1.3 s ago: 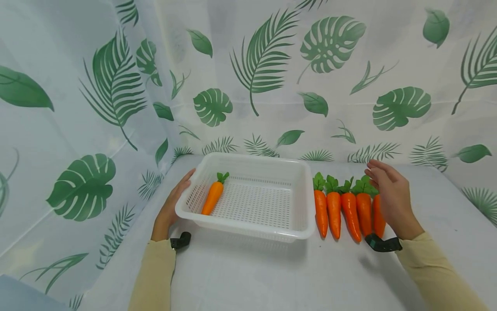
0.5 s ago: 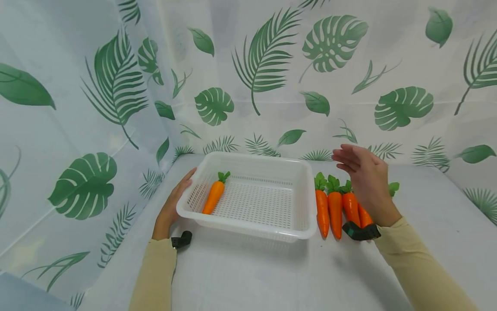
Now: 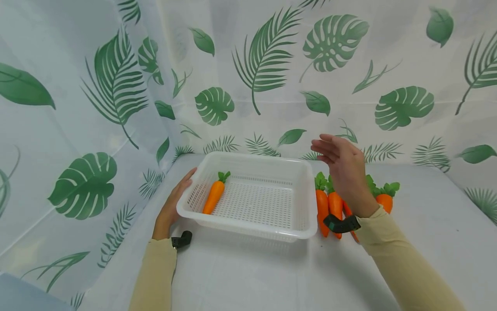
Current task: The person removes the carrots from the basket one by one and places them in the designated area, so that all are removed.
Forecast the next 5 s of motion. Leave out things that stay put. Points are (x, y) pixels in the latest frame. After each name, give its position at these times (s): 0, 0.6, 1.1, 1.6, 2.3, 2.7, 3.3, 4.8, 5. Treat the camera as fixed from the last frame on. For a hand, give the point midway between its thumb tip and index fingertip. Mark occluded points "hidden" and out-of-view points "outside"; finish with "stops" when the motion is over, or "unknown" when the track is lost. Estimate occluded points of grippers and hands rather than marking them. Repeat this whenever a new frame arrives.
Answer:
right hand: (333, 136) (304, 135) (281, 138) (267, 145) (256, 156) (247, 162) (234, 172) (222, 179) (221, 178)

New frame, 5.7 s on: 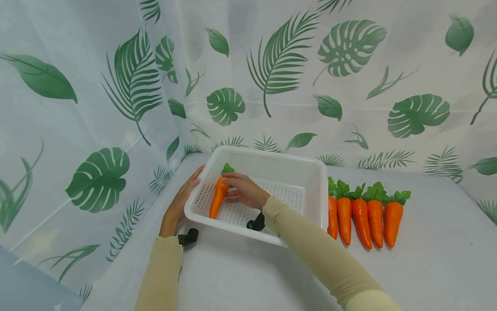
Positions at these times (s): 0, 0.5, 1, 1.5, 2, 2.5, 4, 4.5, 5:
orange toy carrot with green leaves: (219, 194) (217, 194) (217, 194) (218, 193) (222, 188) (229, 186) (258, 174) (265, 172) (280, 170)
right hand: (230, 179) (230, 179) (230, 178) (230, 177) (232, 174) (238, 171) (265, 159) (272, 156) (287, 154)

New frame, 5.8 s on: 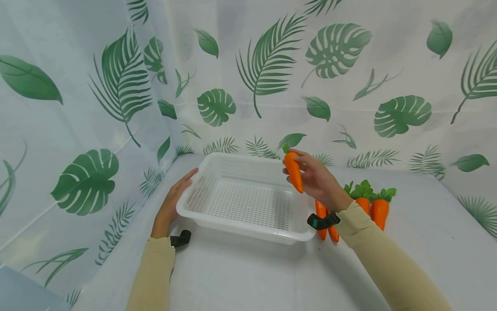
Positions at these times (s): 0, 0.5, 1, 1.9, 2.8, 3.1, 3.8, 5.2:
orange toy carrot with green leaves: (294, 170) (307, 173) (325, 178) (363, 193) (382, 206) (383, 209) (393, 209) (392, 216)
right hand: (300, 153) (313, 156) (332, 163) (371, 174) (390, 188) (391, 189) (400, 190) (405, 199)

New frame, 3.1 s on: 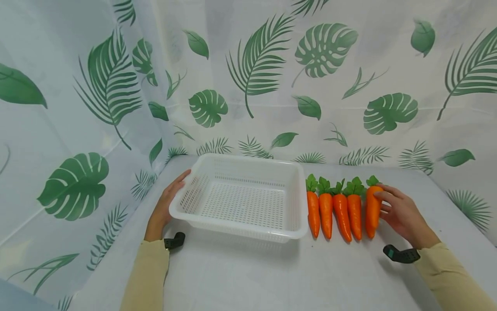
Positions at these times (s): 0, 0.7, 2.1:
orange toy carrot with green leaves: (374, 205) (383, 205) (383, 211)
right hand: (381, 186) (389, 186) (395, 195)

